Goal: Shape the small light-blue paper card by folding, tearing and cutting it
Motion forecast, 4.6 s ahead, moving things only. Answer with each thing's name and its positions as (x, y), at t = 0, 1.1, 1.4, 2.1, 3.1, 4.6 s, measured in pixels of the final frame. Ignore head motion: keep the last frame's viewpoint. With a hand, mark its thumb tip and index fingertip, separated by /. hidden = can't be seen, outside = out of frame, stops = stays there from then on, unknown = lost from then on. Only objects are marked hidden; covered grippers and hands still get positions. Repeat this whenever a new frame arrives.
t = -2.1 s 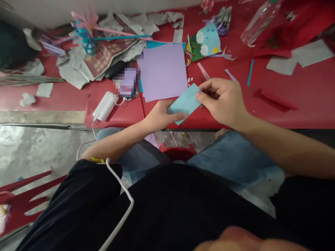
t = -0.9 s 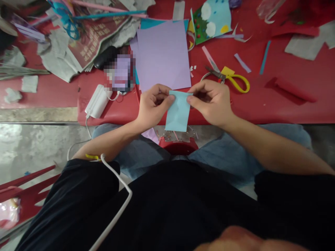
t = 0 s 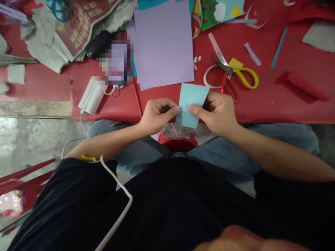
light-blue paper card: (191, 105) (186, 112) (184, 121) (192, 125) (189, 123) (188, 122)
left hand: (183, 108)/(178, 113) (183, 103)/(176, 102) (182, 106)/(177, 106) (179, 109)/(180, 110) (185, 110)/(183, 107) (185, 114)/(179, 111)
right hand: (187, 107)/(191, 103) (183, 113)/(184, 108) (186, 107)/(190, 105) (191, 105)/(188, 103) (188, 106)/(188, 103) (186, 109)/(187, 100)

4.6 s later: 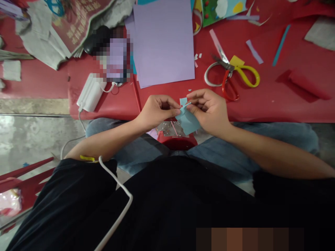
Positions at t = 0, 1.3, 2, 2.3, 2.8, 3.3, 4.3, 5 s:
light-blue paper card: (188, 120) (177, 121) (178, 115) (177, 116) (181, 116) (181, 117) (178, 113) (179, 116)
left hand: (185, 112)/(179, 109) (178, 106)/(179, 110) (184, 108)/(182, 103) (185, 106)/(181, 109) (184, 112)/(183, 114) (181, 115)/(182, 116) (186, 113)/(177, 116) (187, 115)/(179, 120)
right hand: (186, 107)/(187, 98) (180, 112)/(184, 115) (185, 108)/(187, 111) (187, 107)/(189, 110) (189, 116)/(190, 115) (188, 117)/(188, 116) (186, 111)/(189, 111) (186, 114)/(189, 115)

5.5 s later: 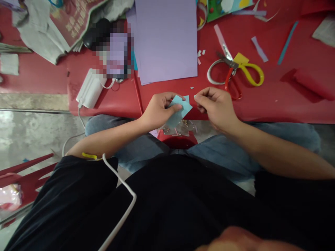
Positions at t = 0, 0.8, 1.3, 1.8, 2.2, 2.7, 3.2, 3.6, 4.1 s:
light-blue paper card: (178, 111) (185, 114) (188, 117) (190, 118) (186, 124) (187, 125) (186, 124) (187, 124) (191, 125)
thin red stick: (138, 96) (138, 96) (138, 96) (138, 75) (138, 54) (123, 43) (152, 44) (165, 44) (175, 47)
left hand: (182, 106)/(183, 104) (187, 104)/(182, 105) (170, 98)/(165, 100) unknown
right hand: (192, 95)/(198, 100) (191, 101)/(191, 107) (190, 106)/(193, 93) (193, 106)/(195, 94) (185, 110)/(189, 98) (185, 111)/(191, 98) (185, 110)/(192, 98) (187, 108)/(194, 97) (189, 105)/(196, 97)

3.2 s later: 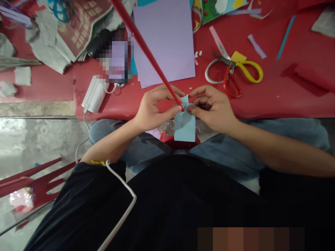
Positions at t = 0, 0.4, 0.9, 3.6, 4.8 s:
light-blue paper card: (185, 124) (186, 123) (190, 124) (184, 111) (172, 100)
thin red stick: (147, 52) (159, 51) (169, 52) (200, 77) (200, 77)
left hand: (183, 107)/(181, 104) (186, 109)/(188, 104) (191, 120)/(190, 98) (186, 107)/(182, 111) (172, 94)/(170, 100)

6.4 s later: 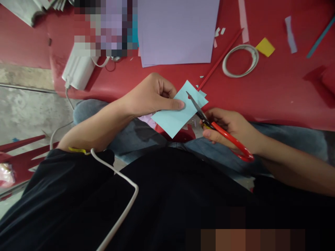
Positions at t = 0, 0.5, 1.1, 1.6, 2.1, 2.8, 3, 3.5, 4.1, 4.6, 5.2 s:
light-blue paper card: (179, 109) (175, 113) (175, 106) (192, 113) (199, 108) (200, 114) (204, 116) (202, 121) (197, 125) (198, 125) (200, 129)
red and yellow scissors: (216, 126) (213, 126) (258, 70) (262, 76) stops
small light-blue paper strip with hole: hidden hidden (184, 77) (184, 77) (180, 59) (177, 61) stops
left hand: (186, 110)/(164, 106) (185, 109)/(160, 105) (186, 97)/(176, 97) (201, 104)/(183, 108) (191, 74)/(178, 92) (187, 99)/(185, 96) (136, 60)/(135, 51) (123, 66)/(109, 46) (189, 117)/(189, 102) (195, 111)/(191, 109) (194, 113)/(188, 116)
right hand: (199, 139)/(202, 126) (197, 135)/(203, 127) (245, 85)/(262, 70) (193, 118)/(199, 118) (198, 109)/(208, 113) (205, 103)/(211, 102) (211, 104)/(215, 104) (208, 109)/(213, 108) (203, 114)/(204, 113) (202, 114)/(209, 111) (202, 114)/(202, 113)

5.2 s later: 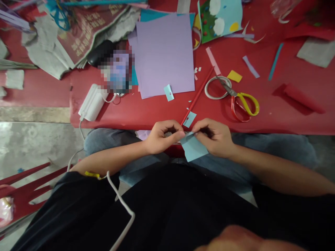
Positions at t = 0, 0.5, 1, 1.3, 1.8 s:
light-blue paper card: (193, 146) (193, 145) (191, 143) (190, 141) (188, 141)
left hand: (186, 134)/(182, 136) (191, 145)/(183, 137) (190, 139)/(183, 134) (188, 140)/(184, 134) (185, 137)/(184, 132)
right hand: (193, 133)/(193, 133) (196, 133)/(192, 135) (195, 138)/(191, 135) (190, 135)/(190, 131) (187, 134)/(188, 132)

